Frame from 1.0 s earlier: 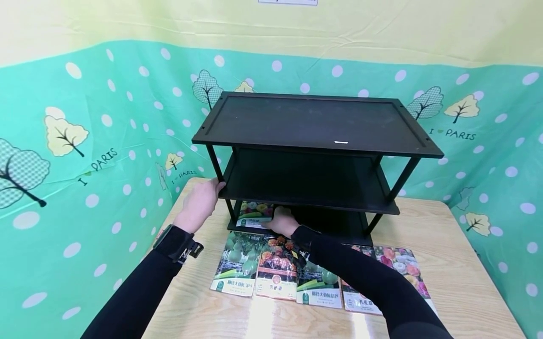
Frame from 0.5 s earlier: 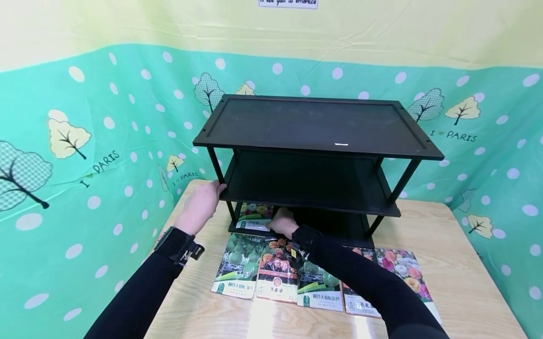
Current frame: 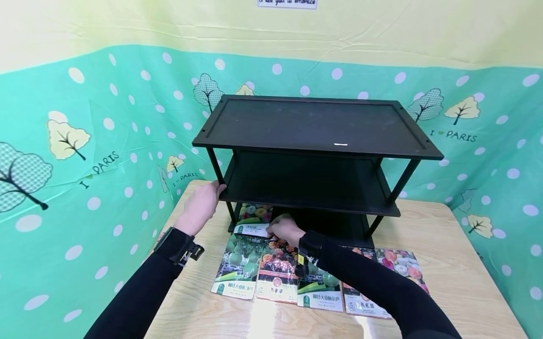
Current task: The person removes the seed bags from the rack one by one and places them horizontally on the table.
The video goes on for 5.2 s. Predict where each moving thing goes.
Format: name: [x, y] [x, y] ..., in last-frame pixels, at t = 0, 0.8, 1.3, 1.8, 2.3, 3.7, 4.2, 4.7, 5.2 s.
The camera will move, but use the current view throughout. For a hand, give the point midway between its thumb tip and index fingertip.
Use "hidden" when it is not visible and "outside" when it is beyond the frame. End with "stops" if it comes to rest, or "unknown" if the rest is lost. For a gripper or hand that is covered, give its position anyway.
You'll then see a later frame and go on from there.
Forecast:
seed bag with multicolored flowers: [254, 217] [256, 225] [247, 241] [230, 255] [213, 250] [205, 260] stops
right hand: [267, 234] [269, 246] [262, 266] [245, 281] [226, 277] [212, 282] [215, 287] [264, 270] unknown

